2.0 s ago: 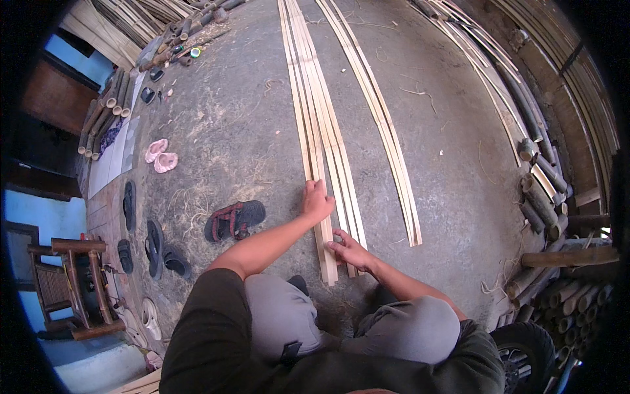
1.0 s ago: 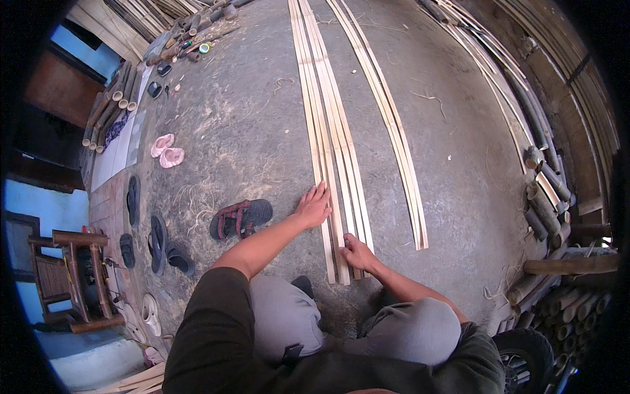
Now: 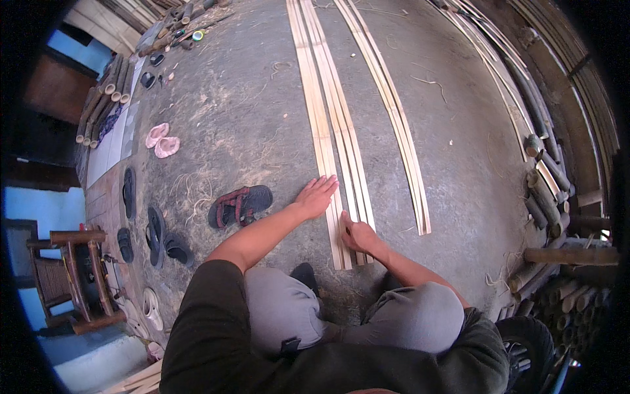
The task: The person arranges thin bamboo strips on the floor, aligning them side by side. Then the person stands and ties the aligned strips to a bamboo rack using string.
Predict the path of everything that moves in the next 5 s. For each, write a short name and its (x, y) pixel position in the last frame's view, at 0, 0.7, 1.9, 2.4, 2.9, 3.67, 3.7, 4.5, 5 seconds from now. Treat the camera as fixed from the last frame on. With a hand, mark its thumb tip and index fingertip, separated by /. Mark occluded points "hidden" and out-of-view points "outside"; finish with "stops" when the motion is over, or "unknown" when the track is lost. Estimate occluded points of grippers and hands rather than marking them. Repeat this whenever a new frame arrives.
thin bamboo strip: (392, 114) (395, 114) (377, 111) (356, 114) (350, 111) (355, 113) (355, 113) (358, 123) (359, 122)
left hand: (328, 199)/(336, 182) (352, 196)/(351, 175) (360, 201)/(361, 179) (360, 200)/(353, 174) (361, 200)/(353, 172) (361, 194)/(357, 170) (362, 193)/(357, 170) (349, 194)/(347, 175) (352, 197)/(355, 178)
right hand: (346, 233)/(346, 212) (421, 198)/(425, 198) (398, 197)/(401, 185) (381, 215)/(384, 204) (374, 222)/(377, 208) (370, 226)/(373, 213) (369, 227)/(372, 213) (367, 225)/(371, 210) (365, 227)/(369, 216)

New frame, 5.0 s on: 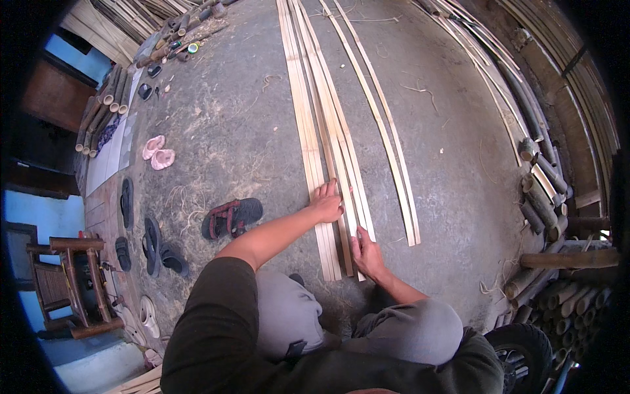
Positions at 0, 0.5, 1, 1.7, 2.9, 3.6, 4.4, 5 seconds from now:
left hand: (343, 208)/(346, 189) (339, 206)/(335, 184) (337, 207)/(339, 186) (346, 212)/(340, 186) (335, 186)/(329, 174) (342, 205)/(337, 182) (327, 210)/(323, 187) (325, 215)/(324, 190)
right hand: (354, 239)/(359, 227) (352, 236)/(357, 218) (350, 241)/(354, 223) (367, 228)/(372, 216) (345, 218)/(348, 204) (368, 222)/(375, 208) (340, 237)/(345, 221) (337, 245)/(342, 227)

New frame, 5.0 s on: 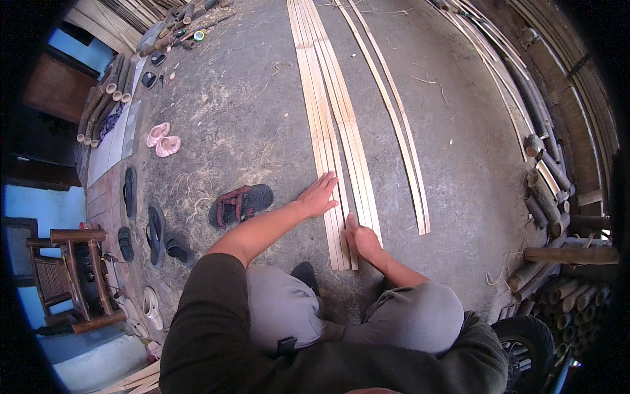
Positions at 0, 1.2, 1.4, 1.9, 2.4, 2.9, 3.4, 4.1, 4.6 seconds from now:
thin bamboo strip: (393, 115) (383, 114) (363, 119) (365, 121) (361, 121) stops
thin bamboo strip: (403, 113) (403, 113) (403, 113) (403, 113) (403, 113) (408, 117) (392, 113) (373, 116) (361, 118)
right hand: (347, 233)/(352, 215) (396, 209)/(397, 210) (381, 218)/(384, 217) (383, 208)/(384, 195) (377, 211)/(380, 196) (423, 202)/(433, 195) (403, 205)/(408, 191) (385, 213)/(389, 197) (353, 229)/(356, 216)

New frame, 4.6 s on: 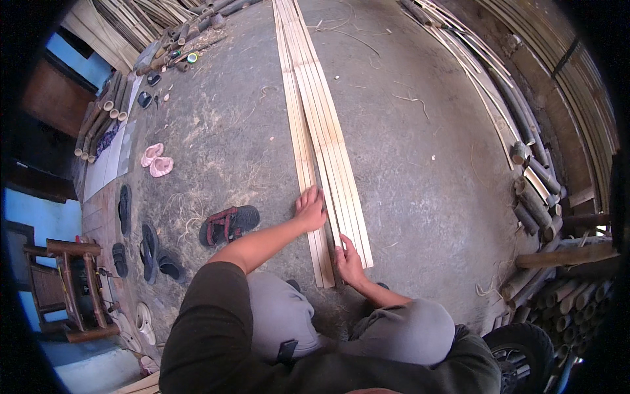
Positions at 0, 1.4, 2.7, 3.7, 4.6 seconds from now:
thin bamboo strip: (325, 133) (325, 133) (325, 133) (325, 133) (329, 146)
left hand: (328, 211)/(320, 189) (318, 226)/(321, 205) (327, 228)/(319, 199) (324, 227)/(322, 203) (330, 231)/(325, 203)
right hand: (337, 248)/(341, 235) (327, 256)/(332, 238) (341, 241)/(342, 226) (333, 243)/(332, 227) (346, 232)/(350, 218)

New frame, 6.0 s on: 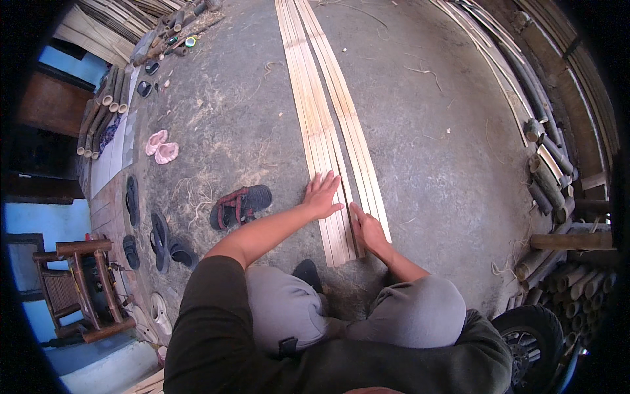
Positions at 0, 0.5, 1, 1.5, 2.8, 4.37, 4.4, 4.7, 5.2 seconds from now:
thin bamboo strip: (334, 124) (333, 124) (335, 139) (335, 139) (335, 139) hidden hidden hidden hidden
thin bamboo strip: (345, 120) (345, 120) (349, 139) (342, 138) (338, 117) stops
right hand: (357, 222)/(354, 204) (356, 223)/(354, 205) (370, 219)/(375, 209) (364, 220)/(368, 208) (351, 238)/(357, 213) (363, 236)/(366, 226) (363, 236)/(366, 224) (364, 229)/(368, 213) (365, 237)/(368, 220)

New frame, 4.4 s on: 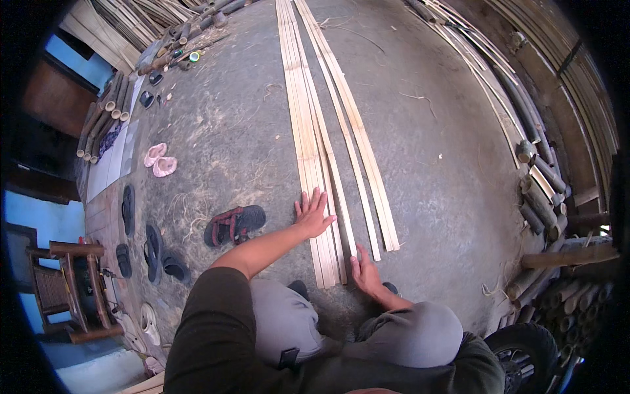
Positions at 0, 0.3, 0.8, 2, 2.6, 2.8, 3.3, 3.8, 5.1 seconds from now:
thin bamboo strip: (348, 134) (348, 134) (348, 134) (348, 134) (348, 134) (348, 134) (348, 134) (345, 145) (294, 146)
thin bamboo strip: (363, 131) (363, 131) (363, 131) (364, 132) (360, 130) (318, 142) (277, 149) (289, 158) hidden
left hand: (336, 218)/(324, 193) (336, 218)/(326, 194) (334, 216)/(328, 193) (336, 228)/(337, 204) (329, 203)/(323, 186) (319, 181)/(313, 172) (304, 204)/(300, 194) (308, 207)/(304, 193) (298, 183)/(296, 180)
right hand: (354, 259)/(358, 247) (355, 253)/(359, 237) (356, 259)/(360, 244) (384, 228)/(390, 218) (386, 212)/(392, 190) (350, 234)/(357, 213) (314, 258)/(319, 244) (368, 231)/(370, 225) (319, 256)/(322, 256)

